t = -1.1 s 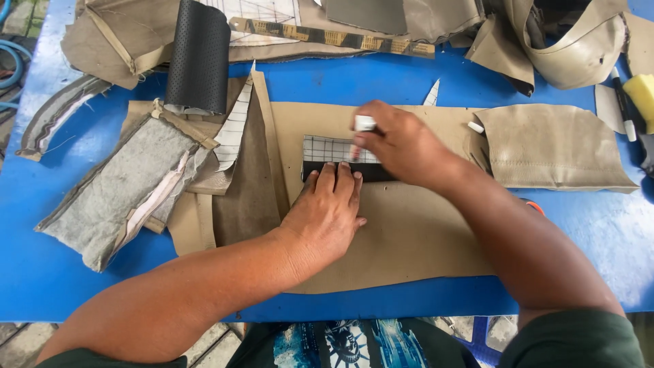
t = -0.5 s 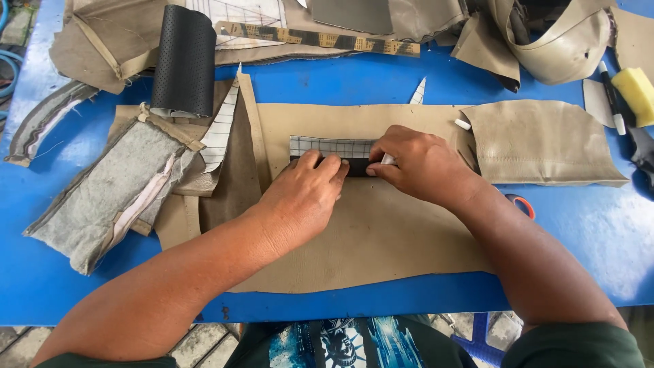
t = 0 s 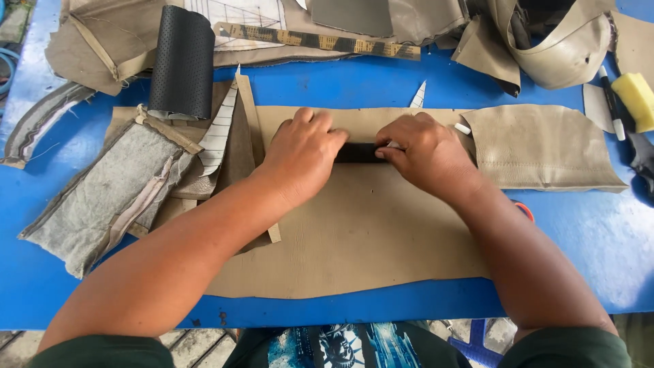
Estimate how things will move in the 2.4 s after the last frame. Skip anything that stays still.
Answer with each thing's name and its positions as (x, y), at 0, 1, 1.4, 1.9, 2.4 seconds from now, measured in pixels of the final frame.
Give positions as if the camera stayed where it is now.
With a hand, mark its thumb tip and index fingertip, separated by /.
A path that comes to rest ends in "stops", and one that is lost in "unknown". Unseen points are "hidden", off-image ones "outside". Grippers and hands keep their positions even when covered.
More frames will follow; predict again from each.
black leather piece with white grid backing: (347, 152) (356, 150) (353, 155) (353, 166) (346, 136)
white marker pen: (393, 145) (408, 143) (421, 139) (401, 157) hidden
left hand: (330, 144)/(331, 145) (324, 143)/(328, 144) (325, 151)/(316, 134) (320, 146)/(317, 142) (325, 125)/(309, 77)
right hand: (379, 153)/(383, 143) (393, 152)/(394, 146) (394, 158)/(390, 135) (375, 172)/(378, 156) (380, 203)/(373, 172)

